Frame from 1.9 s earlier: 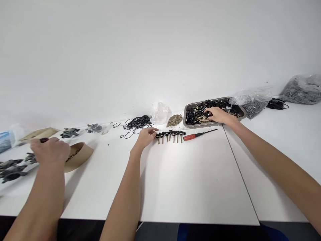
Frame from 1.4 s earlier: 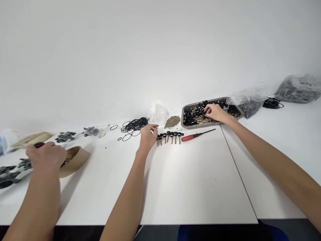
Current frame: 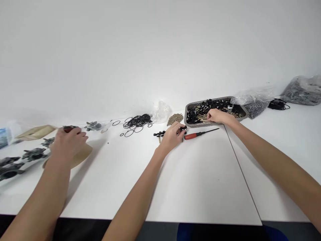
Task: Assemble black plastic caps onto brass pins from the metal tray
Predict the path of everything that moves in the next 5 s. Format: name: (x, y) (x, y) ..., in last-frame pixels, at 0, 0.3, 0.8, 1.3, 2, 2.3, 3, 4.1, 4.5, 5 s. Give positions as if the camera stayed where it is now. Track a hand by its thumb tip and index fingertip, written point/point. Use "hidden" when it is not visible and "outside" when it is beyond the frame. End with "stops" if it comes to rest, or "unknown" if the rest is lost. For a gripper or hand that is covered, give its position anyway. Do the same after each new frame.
black plastic cap: (183, 128) (185, 127) (186, 128) (187, 129) (174, 122) (178, 125) (145, 133) (152, 135) stops
brass pin: hidden (202, 112) (188, 124) (191, 123) (169, 125) (173, 128) (148, 139) (153, 140) stops
left hand: (184, 130)/(185, 129) (186, 129)/(187, 126) (189, 130)/(190, 128) (190, 131)/(191, 130) (178, 124)/(173, 122) (179, 127)/(178, 125) (149, 133)/(147, 130) (152, 125)/(158, 123) (170, 125)/(176, 124) (171, 125)/(177, 123)
right hand: (210, 122)/(209, 123) (203, 115)/(202, 117) (190, 122)/(189, 124) (193, 126)/(195, 127) (196, 115)/(196, 118) (197, 116)/(197, 119) (198, 118)/(201, 122) (207, 117)/(204, 116) (204, 120)/(201, 119) (205, 117)/(201, 113)

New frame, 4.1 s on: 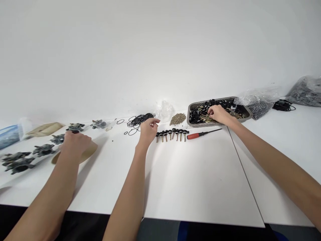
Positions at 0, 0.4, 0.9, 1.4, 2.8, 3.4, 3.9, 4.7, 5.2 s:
black plastic cap: hidden hidden (206, 112) (191, 119) (186, 124) (186, 124) (186, 126) (169, 118) (158, 128)
brass pin: hidden hidden hidden hidden (195, 109) (191, 118) (186, 121) (169, 123) (159, 133)
left hand: (156, 124)/(160, 122) (172, 124)/(179, 124) (174, 125)/(179, 123) (188, 128)/(188, 124) (189, 125)/(186, 122) (190, 126)/(185, 123) (188, 125)/(186, 123) (171, 116)/(168, 115) unknown
right hand: (210, 117)/(207, 116) (207, 120)/(204, 119) (208, 117)/(204, 113) (191, 124)/(187, 119) (197, 115)/(197, 114) (191, 122)/(190, 122) (189, 123)/(184, 120) (191, 113)/(190, 112) (201, 115)/(202, 117)

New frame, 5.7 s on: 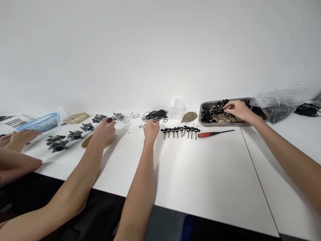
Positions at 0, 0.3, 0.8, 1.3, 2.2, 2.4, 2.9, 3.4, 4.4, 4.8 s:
black plastic cap: hidden hidden hidden hidden hidden hidden hidden (213, 111) (196, 122) (150, 123)
brass pin: hidden hidden (218, 112) (202, 121) (195, 120) (195, 121) (197, 121) (194, 118) (193, 125) (153, 129)
left hand: (159, 120)/(158, 122) (185, 120)/(188, 119) (195, 124)/(199, 124) (202, 122)/(200, 123) (199, 119)/(196, 121) (199, 120)/(196, 122) (199, 121)/(196, 121) (197, 118)/(195, 117) (199, 122)/(200, 117) (154, 123)/(155, 124)
right hand: (224, 110)/(223, 110) (222, 121)/(221, 123) (218, 111)/(220, 114) (203, 119)/(205, 123) (215, 121)/(213, 122) (214, 121)/(210, 120) (213, 121)/(211, 121) (212, 114)/(211, 113) (198, 117)/(203, 120) (217, 106)/(216, 109)

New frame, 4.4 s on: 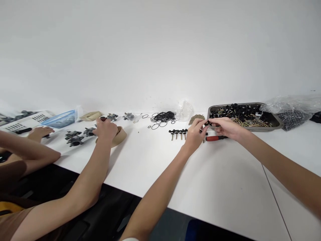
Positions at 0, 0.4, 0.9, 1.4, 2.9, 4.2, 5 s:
black plastic cap: (206, 125) (160, 123) (164, 131) (169, 132) stops
brass pin: (203, 128) (163, 129) (164, 136) (167, 137) stops
left hand: (208, 125)/(209, 120) (163, 124)/(164, 124) (170, 132)/(168, 131) (160, 126)/(165, 122) (216, 130)/(210, 125) (207, 127)/(202, 122) (215, 129)/(212, 118)
right hand: (207, 120)/(212, 123) (226, 110)/(225, 113) (237, 106)/(236, 109) (228, 124)/(227, 125) (211, 125)/(211, 126) (213, 125)/(214, 126) (219, 121)/(218, 122)

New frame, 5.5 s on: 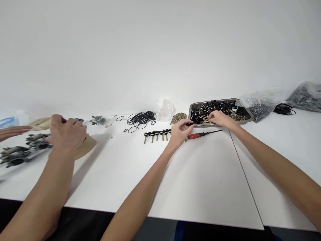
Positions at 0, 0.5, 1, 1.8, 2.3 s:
black plastic cap: (190, 124) (192, 125) (192, 124) (190, 124) (179, 121)
brass pin: hidden (211, 121) (198, 122) (193, 121) (182, 124)
left hand: (195, 125)/(194, 123) (198, 127)/(195, 124) (196, 127)/(193, 123) (198, 127)/(193, 121) (185, 120)/(184, 120)
right hand: (210, 121)/(209, 122) (214, 123)/(210, 124) (202, 120)/(200, 121) (193, 124)/(191, 122) (209, 122)/(208, 123)

